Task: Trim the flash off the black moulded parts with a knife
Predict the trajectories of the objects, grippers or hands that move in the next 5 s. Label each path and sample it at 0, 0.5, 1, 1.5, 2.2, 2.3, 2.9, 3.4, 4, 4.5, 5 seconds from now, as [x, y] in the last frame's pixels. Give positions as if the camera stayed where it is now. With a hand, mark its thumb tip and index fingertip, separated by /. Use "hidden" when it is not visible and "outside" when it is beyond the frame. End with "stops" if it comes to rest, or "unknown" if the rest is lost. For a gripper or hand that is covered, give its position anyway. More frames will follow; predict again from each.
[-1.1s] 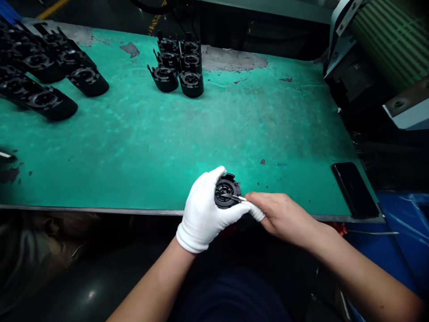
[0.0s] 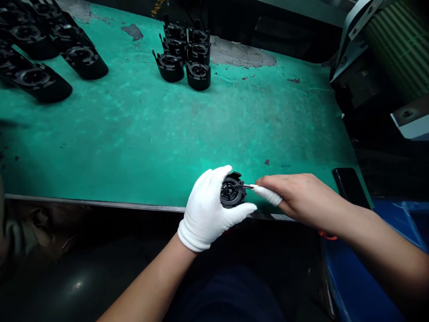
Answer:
round black moulded plastic part: [232, 191] [232, 190] [233, 190] [233, 191] [241, 199] [241, 199] [239, 197] [240, 197] [237, 198] [243, 197] [239, 195]
slim trimming knife: [255, 187] [254, 187] [255, 197] [251, 198] [260, 178] [266, 191] [263, 196] [266, 204] [255, 201] [267, 201] [263, 208]
left hand: [254, 210]/[232, 171] [254, 210]/[233, 171] [255, 209]/[234, 172] [251, 205]/[233, 172] [255, 230]/[221, 192] [255, 227]/[218, 182] [256, 217]/[234, 175] [259, 216]/[236, 177] [259, 220]/[228, 183] [253, 219]/[229, 172] [255, 217]/[237, 175]
right hand: [276, 195]/[259, 194] [274, 194]/[258, 194] [271, 207]/[259, 205] [272, 210]/[260, 211] [260, 192]/[247, 179] [271, 200]/[253, 185] [275, 204]/[258, 194] [278, 219]/[259, 207] [260, 206]/[246, 195] [282, 214]/[260, 191] [285, 226]/[258, 199]

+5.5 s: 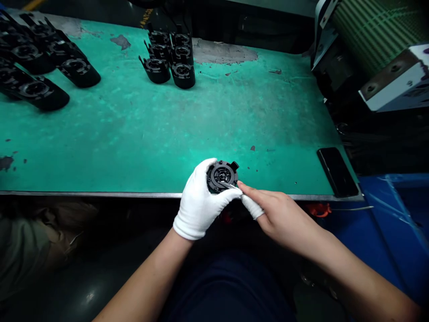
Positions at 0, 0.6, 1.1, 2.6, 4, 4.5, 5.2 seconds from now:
round black moulded plastic part: [222, 177] [221, 181] [223, 179] [224, 179] [210, 172] [215, 175] [215, 175]
slim trimming knife: [241, 193] [248, 178] [243, 179] [249, 182] [236, 176] [241, 188] [239, 190]
left hand: [241, 191]/[218, 162] [241, 197]/[209, 165] [242, 190]/[214, 161] [241, 185]/[215, 160] [214, 187]/[221, 152] [232, 191]/[208, 153] [233, 191]/[211, 157]
right hand: [259, 206]/[237, 185] [249, 184]/[239, 176] [252, 183]/[240, 175] [261, 189]/[249, 181] [244, 175]/[234, 172] [257, 194]/[237, 183] [253, 200]/[232, 186]

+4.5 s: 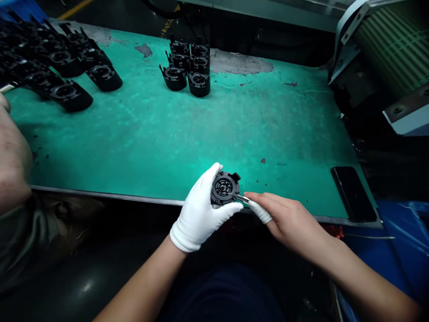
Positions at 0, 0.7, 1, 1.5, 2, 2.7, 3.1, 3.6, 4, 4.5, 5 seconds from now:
round black moulded plastic part: [225, 188] [225, 188] [227, 188] [227, 188] [216, 182] [216, 183] [218, 182] [218, 183] [219, 183] [212, 186] [213, 185]
slim trimming knife: [249, 202] [247, 204] [246, 202] [245, 203] [249, 186] [238, 180] [237, 183] [238, 179] [237, 179] [239, 197] [237, 198]
left hand: [240, 205]/[219, 164] [242, 206]/[222, 168] [243, 205]/[223, 168] [240, 203]/[224, 165] [231, 199]/[207, 158] [222, 190]/[213, 160] [226, 190]/[211, 160] [229, 190]/[212, 161] [227, 189]/[211, 162] [225, 200]/[206, 159] [226, 201]/[213, 159]
right hand: [266, 211]/[246, 196] [262, 216]/[240, 198] [259, 213]/[240, 200] [261, 211]/[241, 202] [259, 193]/[245, 185] [246, 183]/[236, 177] [242, 186]/[233, 180] [242, 184]/[235, 177] [244, 183]/[237, 177] [245, 205]/[230, 195] [248, 206]/[229, 199]

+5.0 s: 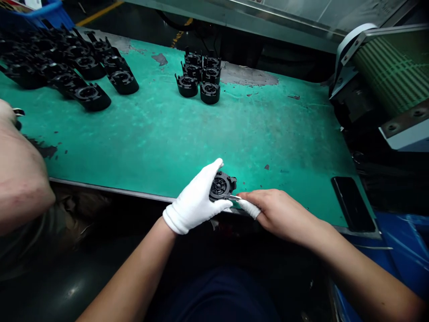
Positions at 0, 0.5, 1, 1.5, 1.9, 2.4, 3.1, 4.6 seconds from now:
round black moulded plastic part: [221, 186] [221, 186] [219, 189] [218, 189] [219, 189] [204, 180] [206, 177] [241, 212]
slim trimming knife: [243, 200] [242, 196] [236, 230] [225, 248] [267, 235] [250, 200] [238, 180] [265, 229]
left hand: [232, 202]/[222, 161] [230, 204]/[225, 163] [230, 201]/[215, 170] [233, 206]/[208, 172] [234, 202]/[211, 174] [205, 185]/[185, 154] [217, 183]/[199, 158] [235, 213]/[242, 201]
right hand: [254, 208]/[235, 200] [257, 202]/[236, 201] [235, 223]/[226, 226] [220, 229]/[208, 240] [263, 223]/[247, 238] [250, 202]/[240, 195] [249, 184]/[238, 174] [259, 230]/[248, 220]

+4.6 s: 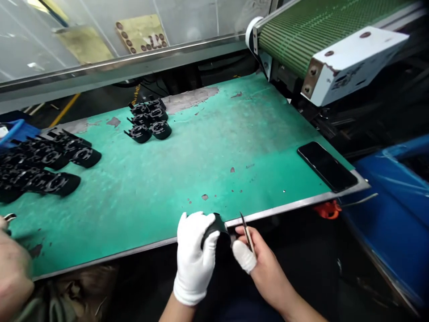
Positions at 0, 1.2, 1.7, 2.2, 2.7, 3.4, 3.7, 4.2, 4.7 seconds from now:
round black moulded plastic part: [215, 233] [215, 231] [221, 246] [191, 249] [187, 244] [188, 245] [189, 247] stops
slim trimming knife: [249, 238] [232, 229] [241, 237] [226, 239] [212, 246] [212, 243] [209, 243] stops
left hand: [211, 236]/[211, 222] [211, 233]/[209, 219] [218, 264]/[204, 230] [202, 248]/[187, 230] [200, 244]/[190, 232] [201, 245]/[193, 234] [202, 246]/[197, 244] [201, 245]/[196, 248] [201, 245]/[197, 251]
right hand: [238, 244]/[233, 234] [233, 229]/[227, 239] [237, 249]/[228, 231] [223, 239]/[213, 244] [213, 245]/[205, 257] [212, 242]/[210, 259] [212, 244]/[207, 258] [210, 242]/[203, 254] [211, 241]/[212, 257]

